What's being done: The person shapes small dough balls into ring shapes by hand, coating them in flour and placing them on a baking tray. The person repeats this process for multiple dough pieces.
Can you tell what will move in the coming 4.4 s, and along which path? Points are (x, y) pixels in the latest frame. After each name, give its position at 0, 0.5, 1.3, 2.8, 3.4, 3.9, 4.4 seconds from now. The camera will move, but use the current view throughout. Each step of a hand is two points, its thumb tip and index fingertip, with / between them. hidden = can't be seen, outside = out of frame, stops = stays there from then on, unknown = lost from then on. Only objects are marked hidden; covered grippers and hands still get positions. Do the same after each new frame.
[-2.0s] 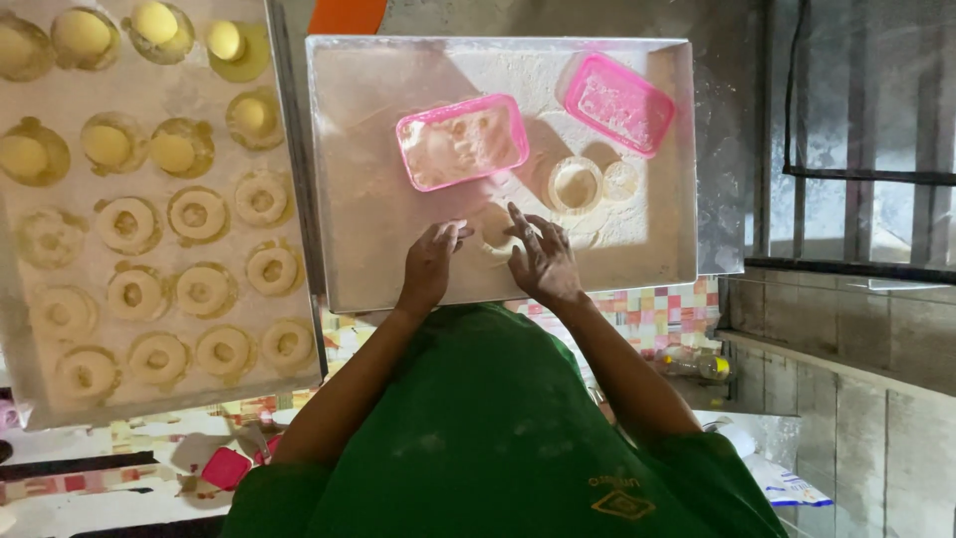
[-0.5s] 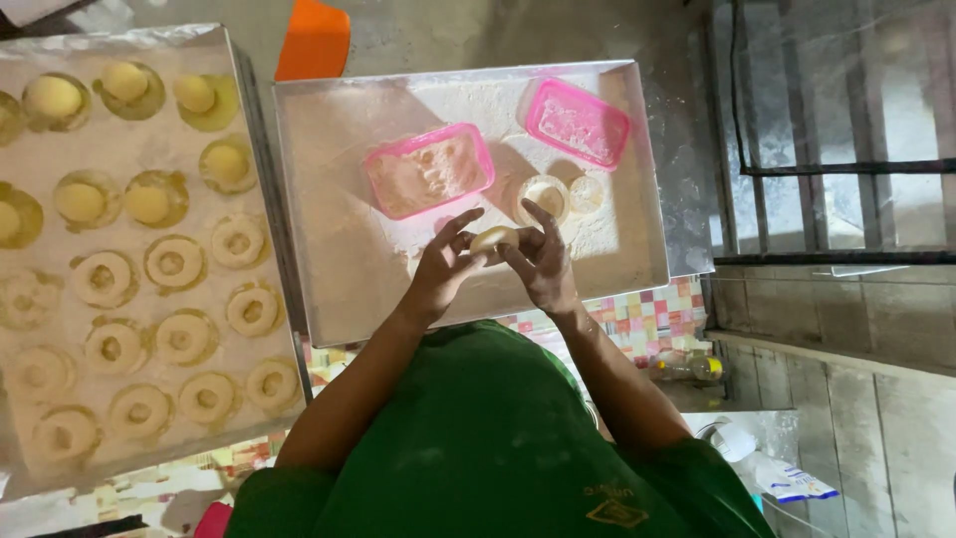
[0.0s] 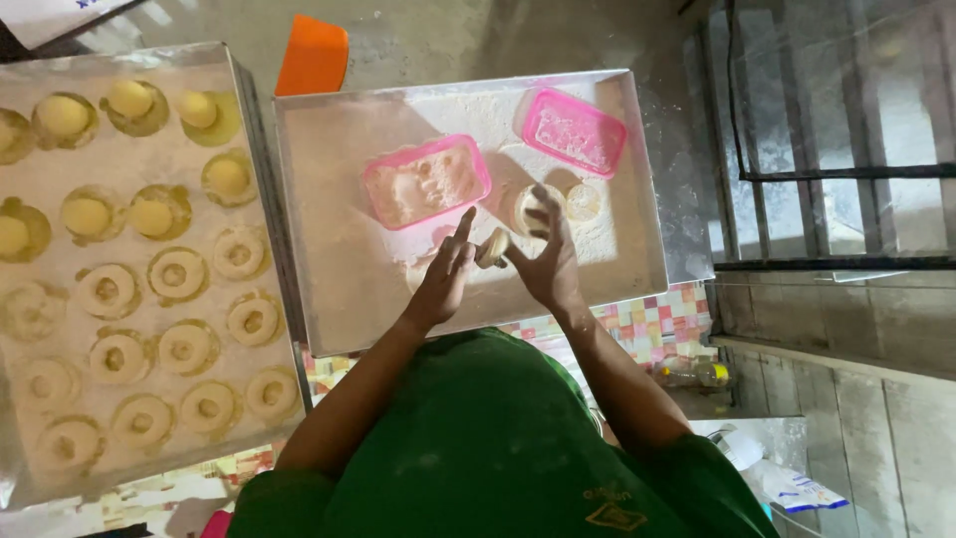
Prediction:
pale dough ring: (493, 248) (499, 255) (509, 260) (519, 268) (516, 254) (509, 264) (512, 271)
left hand: (468, 250)/(472, 211) (483, 246)/(480, 200) (504, 276)/(492, 181) (501, 275)/(504, 194) (499, 266)/(511, 187) (479, 214)/(513, 221) (485, 239)/(509, 227)
right hand: (504, 237)/(538, 187) (506, 268)/(540, 179) (515, 270)/(528, 185) (520, 275)/(532, 210) (520, 273)/(523, 217) (549, 264)/(527, 219) (551, 245)/(527, 227)

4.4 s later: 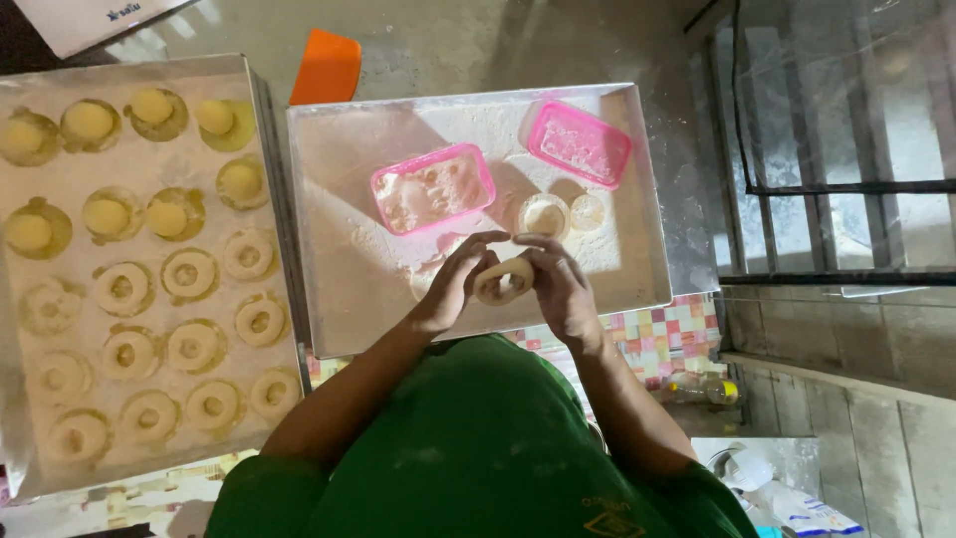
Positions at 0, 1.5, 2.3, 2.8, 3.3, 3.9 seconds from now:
pale dough ring: (503, 281) (494, 272) (443, 227) (430, 188) (434, 207) (429, 196)
pink tub of flour: (433, 188) (433, 188) (433, 188) (441, 184) (444, 211) (441, 211)
left hand: (478, 249)/(503, 236) (459, 248)/(485, 220) (397, 205)/(408, 182) (401, 216)/(387, 207) (406, 239)/(389, 231) (402, 185)/(420, 165)
right hand: (542, 256)/(520, 237) (530, 240)/(514, 224) (461, 189)/(454, 176) (433, 219)/(454, 176) (425, 209)/(452, 192) (426, 210)/(423, 170)

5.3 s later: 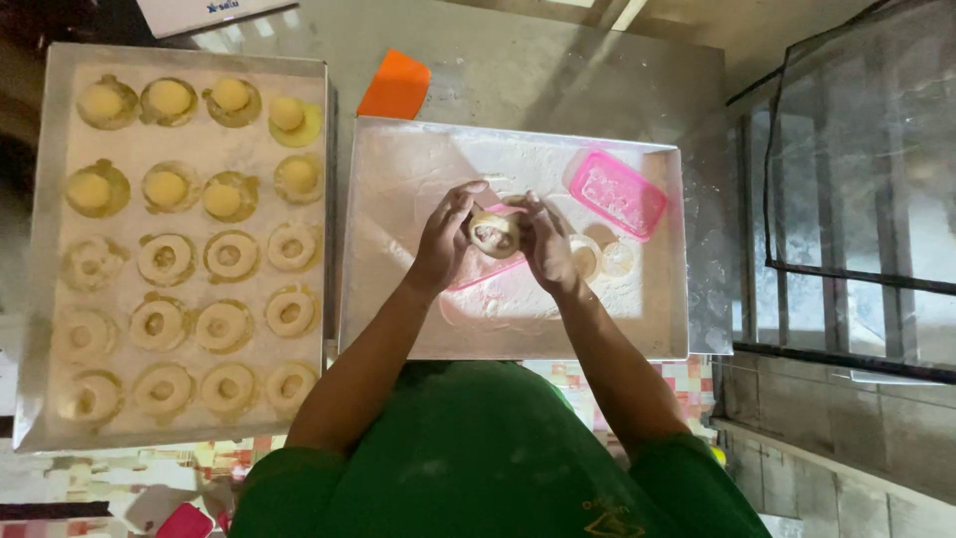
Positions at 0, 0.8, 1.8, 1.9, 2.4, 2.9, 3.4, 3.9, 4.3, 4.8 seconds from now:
pale dough ring: (496, 232) (435, 221) (49, 264) (49, 265) (32, 269) (42, 270) (62, 271) stops
yellow dough piece: (88, 191) (88, 191) (88, 191) (88, 191) (88, 191) (88, 191) (88, 191) (88, 191) (89, 184) (106, 178)
left hand: (469, 198)/(481, 184) (394, 198)/(402, 181) outside outside outside (27, 305)/(3, 287) (39, 320)/(5, 297) (2, 308)/outside (19, 311)/outside outside
right hand: (531, 192)/(507, 197) (454, 184)/(436, 180) (12, 272)/(15, 250) (11, 268)/(12, 248) outside outside (26, 260)/(23, 242) outside (7, 222)/outside (41, 213)/(13, 173)

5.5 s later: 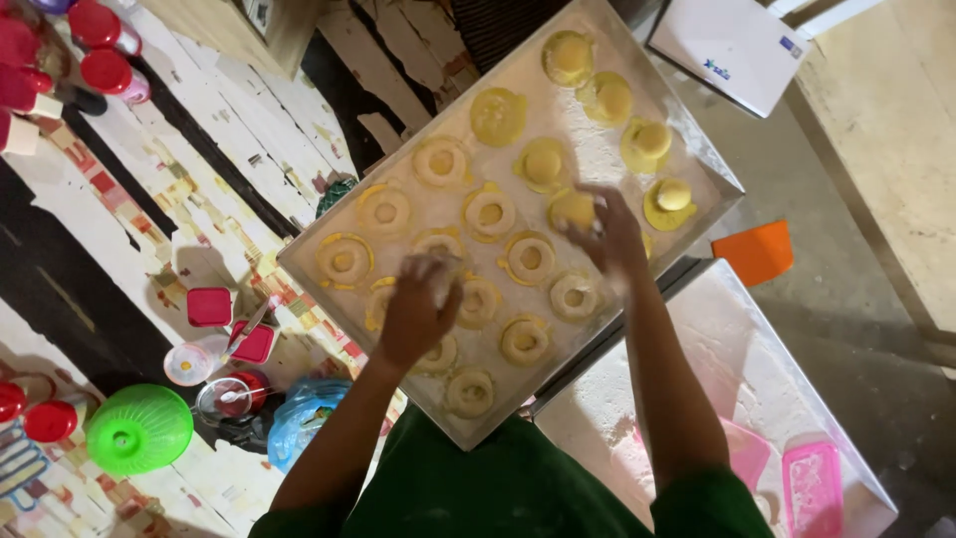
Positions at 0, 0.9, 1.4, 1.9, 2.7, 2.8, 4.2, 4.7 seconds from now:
yellow dough piece: (577, 212) (732, 453) (716, 415) (704, 438) outside outside hidden hidden
round cream dough mold: (762, 510) (762, 510) (762, 510) (762, 510) (739, 519) (720, 529) (696, 521) (711, 533)
small round floury press: hidden outside outside outside outside outside (709, 521) outside
left hand: (459, 282)/(454, 270) (702, 470)/(699, 452) (720, 508)/(711, 490) outside/(724, 527) (735, 514)/(747, 484) outside/(776, 527) outside/(720, 526) outside/(723, 521)
right hand: (557, 229)/(575, 190) (716, 453)/(736, 437) (708, 427)/(712, 410) (691, 450)/(709, 425) (731, 536)/(790, 533) outside/(773, 536) outside/(722, 526) outside

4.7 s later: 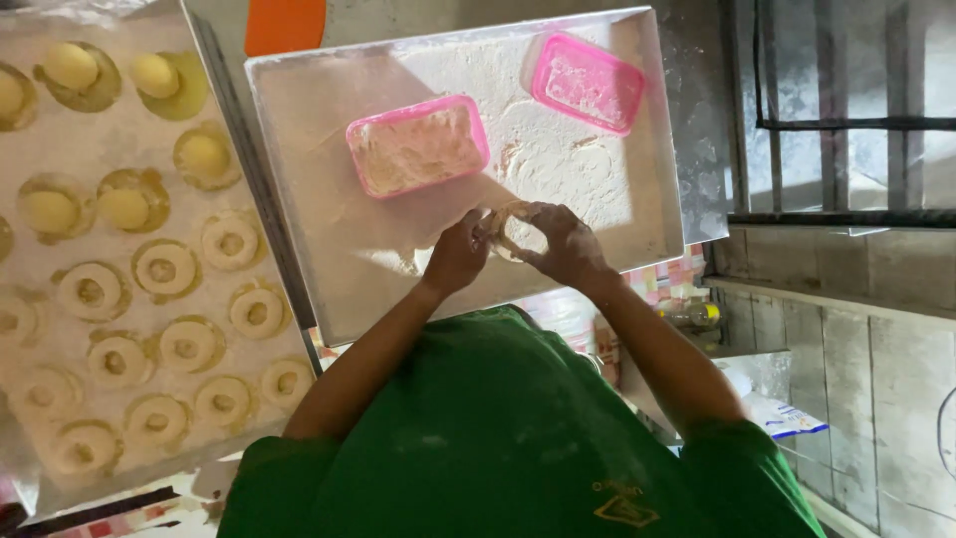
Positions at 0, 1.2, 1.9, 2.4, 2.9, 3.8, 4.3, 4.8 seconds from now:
yellow dough piece: hidden hidden hidden hidden hidden (516, 231) (518, 230) (486, 215)
round cream dough mold: (517, 235) (517, 232) (513, 230) (515, 233) (520, 233) (516, 231) (520, 234) (599, 193)
small round floury press: (523, 232) (522, 223) (518, 213) (522, 220) (531, 226) (566, 208) (607, 181) (607, 181)
left hand: (496, 237)/(488, 228) (500, 228)/(482, 238) (495, 230)/(478, 238) (495, 231)/(480, 238) (498, 231)/(485, 238) (486, 225)/(485, 231) (535, 269)/(509, 190) (476, 228)/(494, 202)
right hand: (518, 251)/(521, 212) (528, 226)/(533, 212) (526, 231)/(530, 215) (530, 232)/(533, 213) (532, 231)/(536, 216) (541, 218)/(554, 190) (552, 222)/(541, 213) (562, 195)/(622, 149)

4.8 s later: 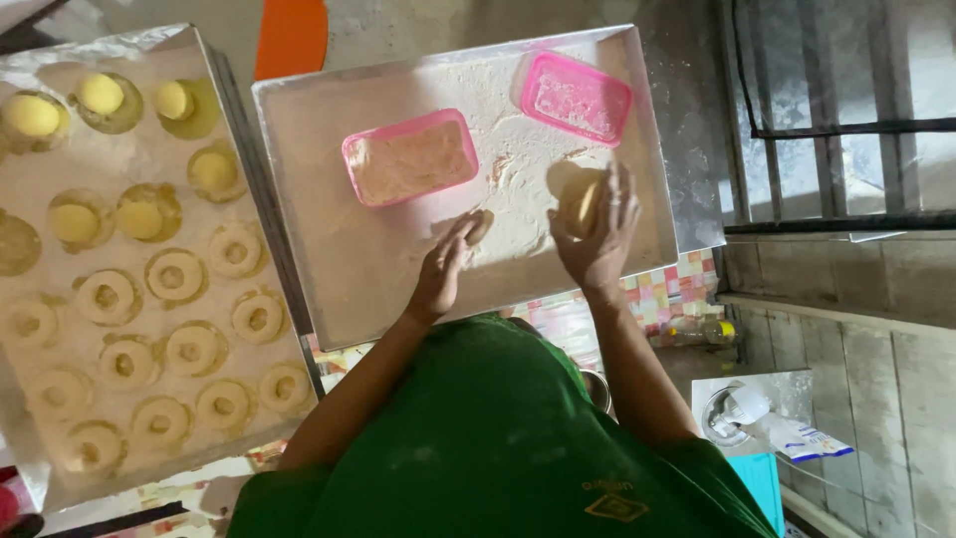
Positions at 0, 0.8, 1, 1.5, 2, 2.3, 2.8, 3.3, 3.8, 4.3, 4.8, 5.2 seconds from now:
yellow dough piece: (476, 226) (466, 223) (466, 223) (466, 223) (466, 223) (466, 223) (471, 221) (472, 236) (483, 235) (478, 244) (486, 249) (495, 227)
round cream dough mold: (586, 205) (649, 184) (596, 197) (590, 218) (540, 186) stops
left hand: (466, 238)/(484, 213) (477, 250)/(477, 224) (478, 250)/(477, 224) (457, 247)/(454, 226) (425, 241)/(419, 222) (419, 245)/(414, 227) (417, 247)/(413, 230) (447, 243)/(441, 213) (478, 253)/(466, 201) (464, 231)/(468, 186) (468, 262)/(472, 182) (474, 281)/(479, 191)
right hand: (553, 207)/(607, 163) (615, 183)/(667, 151) (573, 206)/(613, 160) (638, 202)/(597, 191) (523, 228)/(539, 191) (484, 234)/(477, 196) (477, 249)/(462, 214) (490, 232)/(504, 198) (479, 253)/(508, 200) (487, 235)/(518, 179) (493, 245)/(513, 172) (512, 196)/(567, 144)

